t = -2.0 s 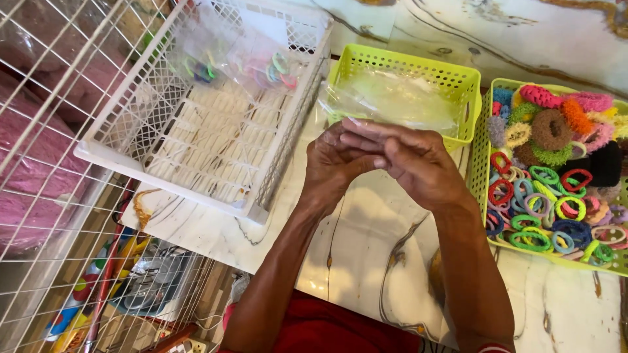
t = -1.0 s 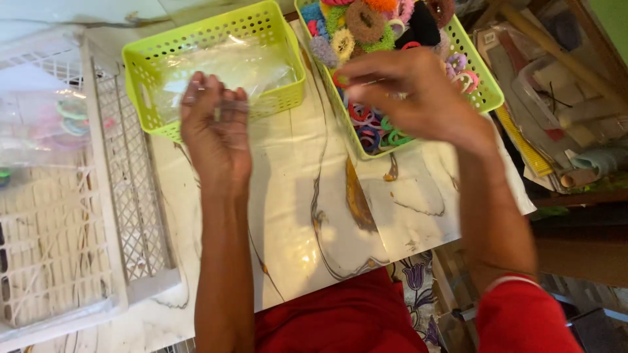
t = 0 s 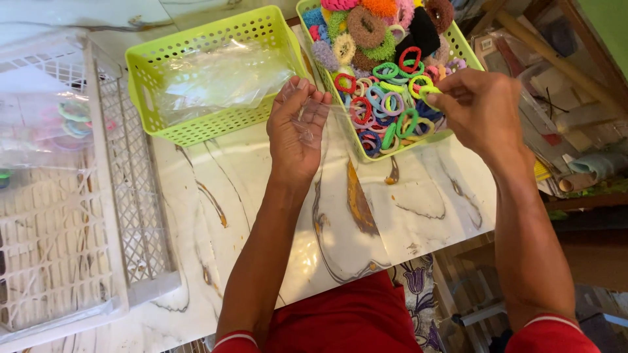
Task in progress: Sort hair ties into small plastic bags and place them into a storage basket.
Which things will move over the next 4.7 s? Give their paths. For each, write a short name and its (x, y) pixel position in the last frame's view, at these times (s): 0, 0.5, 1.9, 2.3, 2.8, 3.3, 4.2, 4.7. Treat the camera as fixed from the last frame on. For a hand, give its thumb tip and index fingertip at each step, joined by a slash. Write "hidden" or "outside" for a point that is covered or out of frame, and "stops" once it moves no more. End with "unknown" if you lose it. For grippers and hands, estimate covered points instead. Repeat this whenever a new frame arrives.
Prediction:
neon yellow-green hair tie: (430, 95) (343, 155) (197, 243) (149, 247) outside (36, 107) (28, 108) (36, 114)
small clear plastic bag: (317, 120) (303, 140) (214, 204) (165, 213) outside (38, 102) (20, 101) (49, 116)
left hand: (302, 86)/(298, 80) (274, 108)/(275, 100) (196, 208)/(197, 190) (157, 239)/(121, 208) outside (62, 110)/outside (85, 127)/(82, 99) (71, 138)/(78, 115)
right hand: (431, 100)/(439, 90) (351, 145)/(354, 133) (218, 189)/(221, 179) (199, 184)/(191, 183) (141, 132)/(133, 121) (171, 167)/(154, 158) (169, 172)/(154, 159) (204, 69)/(204, 55)

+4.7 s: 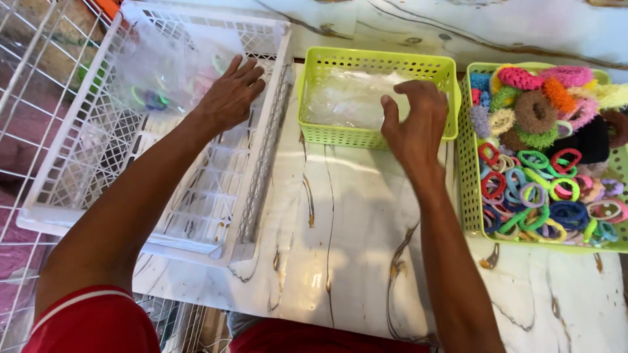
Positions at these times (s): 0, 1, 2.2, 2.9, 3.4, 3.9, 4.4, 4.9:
neon yellow-green hair tie: (233, 71) (247, 88) stops
small clear plastic bag: hidden (404, 80) (385, 211) (407, 257) (430, 270) (445, 240) (394, 255) (386, 245)
left hand: (245, 98)/(260, 85) (364, 212)/(366, 194) (390, 213)/(376, 201) (397, 275)/(405, 239) (392, 259)/(406, 240) (393, 241)/(394, 197) (401, 227)/(396, 200) (389, 208)/(385, 202)
right hand: (390, 98)/(398, 88) (437, 78)/(431, 72) (416, 240)/(429, 226) (414, 269)/(414, 260) (416, 281)/(421, 274) (463, 271)/(448, 243) (448, 266)/(404, 247) outside

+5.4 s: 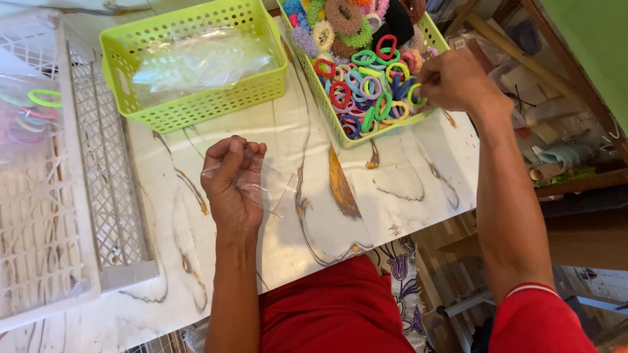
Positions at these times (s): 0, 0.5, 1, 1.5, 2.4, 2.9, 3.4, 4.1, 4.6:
navy blue hair tie: (401, 88) (401, 88) (346, 148) (268, 178) (245, 198) (258, 176) (285, 171) (271, 191) (228, 212)
small clear plastic bag: (249, 182) (248, 182) (243, 160) (238, 170) (224, 192) (244, 170) (264, 154) (252, 167) (219, 195)
left hand: (234, 145)/(230, 143) (239, 145)/(235, 142) (211, 132)/(216, 127) (209, 141)/(213, 135) (192, 153)/(203, 147) (197, 157)/(240, 147) (260, 173)/(259, 168) (247, 179)/(241, 167) (189, 200)/(190, 195)
right hand: (425, 94)/(421, 85) (405, 94)/(398, 84) (352, 142)/(348, 132) (284, 180)/(274, 173) (252, 206)/(242, 189) (273, 173)/(272, 170) (282, 146)/(290, 141) (277, 158)/(279, 144) (251, 161)/(253, 143)

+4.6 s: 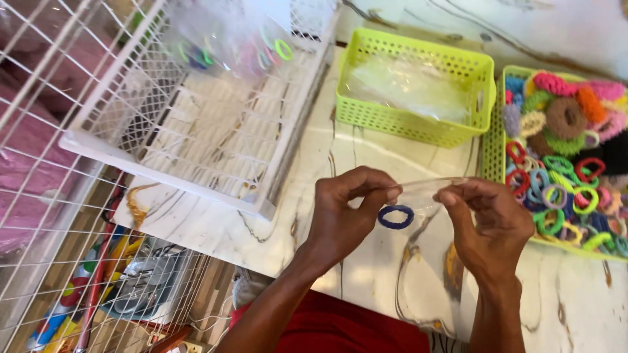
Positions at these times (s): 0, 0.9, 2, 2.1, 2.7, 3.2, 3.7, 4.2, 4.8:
navy blue hair tie: (395, 217) (290, 28) (296, 55) stops
small clear plastic bag: (412, 202) (283, 19) (294, 49) stops
small clear plastic bag: hidden hidden hidden hidden hidden (432, 55) (405, 147) (387, 183) (389, 184)
left hand: (390, 190)/(395, 188) (275, 5)/outside (293, 43)/(282, 32) (294, 43)/(281, 31) (353, 188)/(347, 166) (361, 195)/(359, 188) (396, 178)/(385, 150) (376, 164)/(379, 154) (389, 172)/(383, 157)
right hand: (446, 195)/(458, 184) (392, 170)/(398, 162) (391, 171)/(396, 167) (408, 168)/(415, 163) (419, 107)/(423, 99) (462, 75)/(464, 70) (427, 168)/(431, 162) (396, 192)/(405, 185) (395, 190)/(411, 171)

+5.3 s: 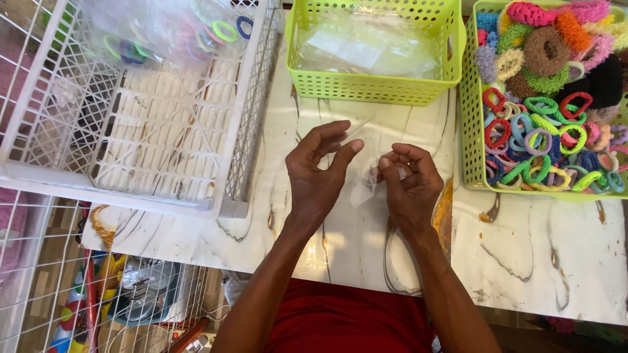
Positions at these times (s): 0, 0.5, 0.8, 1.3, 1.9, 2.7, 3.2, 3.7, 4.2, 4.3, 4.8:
small clear plastic bag: (365, 167) (358, 166) (360, 168) (359, 171) (363, 172) (364, 172) (360, 169) (365, 177) (370, 176) (367, 173) (411, 141)
left hand: (357, 145)/(341, 122) (356, 158)/(340, 129) (355, 160)/(346, 142) (354, 160)/(345, 153) (357, 163)/(347, 155) (358, 162)/(352, 156) (355, 158)/(347, 153) (354, 162)/(347, 156) (349, 170)/(355, 153) (354, 169)/(359, 152) (349, 144)/(348, 123)
right hand: (385, 163)/(394, 148) (383, 165)/(394, 151) (379, 167)/(389, 153) (377, 167)/(387, 155) (378, 168)/(390, 154) (380, 167)/(388, 157) (372, 170)/(385, 153) (380, 165)/(394, 147) (376, 174)/(375, 158) (375, 175)/(374, 162) (388, 166)/(383, 155)

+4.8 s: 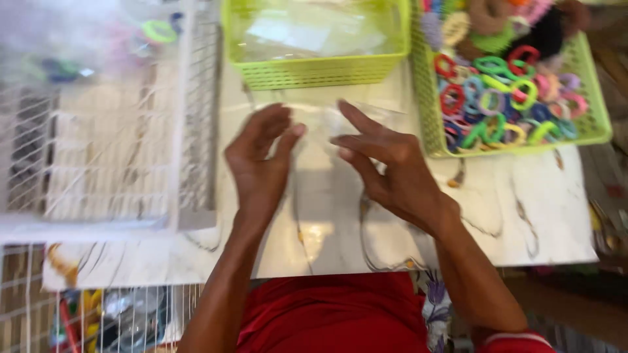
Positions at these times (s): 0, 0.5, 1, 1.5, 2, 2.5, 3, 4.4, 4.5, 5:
neon yellow-green hair tie: (523, 94) (523, 94) (523, 94) (559, 87) (411, 172) (358, 146) (373, 167) (280, 135) (271, 135) (312, 129)
small clear plastic bag: (361, 124) (364, 148) (355, 149) (348, 132) (358, 140) (360, 143) (381, 164) (263, 125) (260, 128) (307, 123)
left hand: (303, 137)/(296, 115) (356, 107)/(350, 99) (348, 112)/(342, 107) (337, 104)/(342, 106) (344, 101)/(352, 107) (339, 103)/(347, 113) (379, 184)/(379, 156) (229, 139)/(254, 116) (215, 139)/(237, 114) (291, 145)/(286, 128)
right hand: (343, 154)/(336, 143) (352, 202)/(345, 159) (546, 96)/(550, 89) (563, 90)/(567, 90) (434, 174)/(428, 164) (380, 196)/(375, 170) (396, 178)/(389, 166) (306, 166)/(303, 167) (328, 145)/(320, 149) (330, 139)/(331, 125)

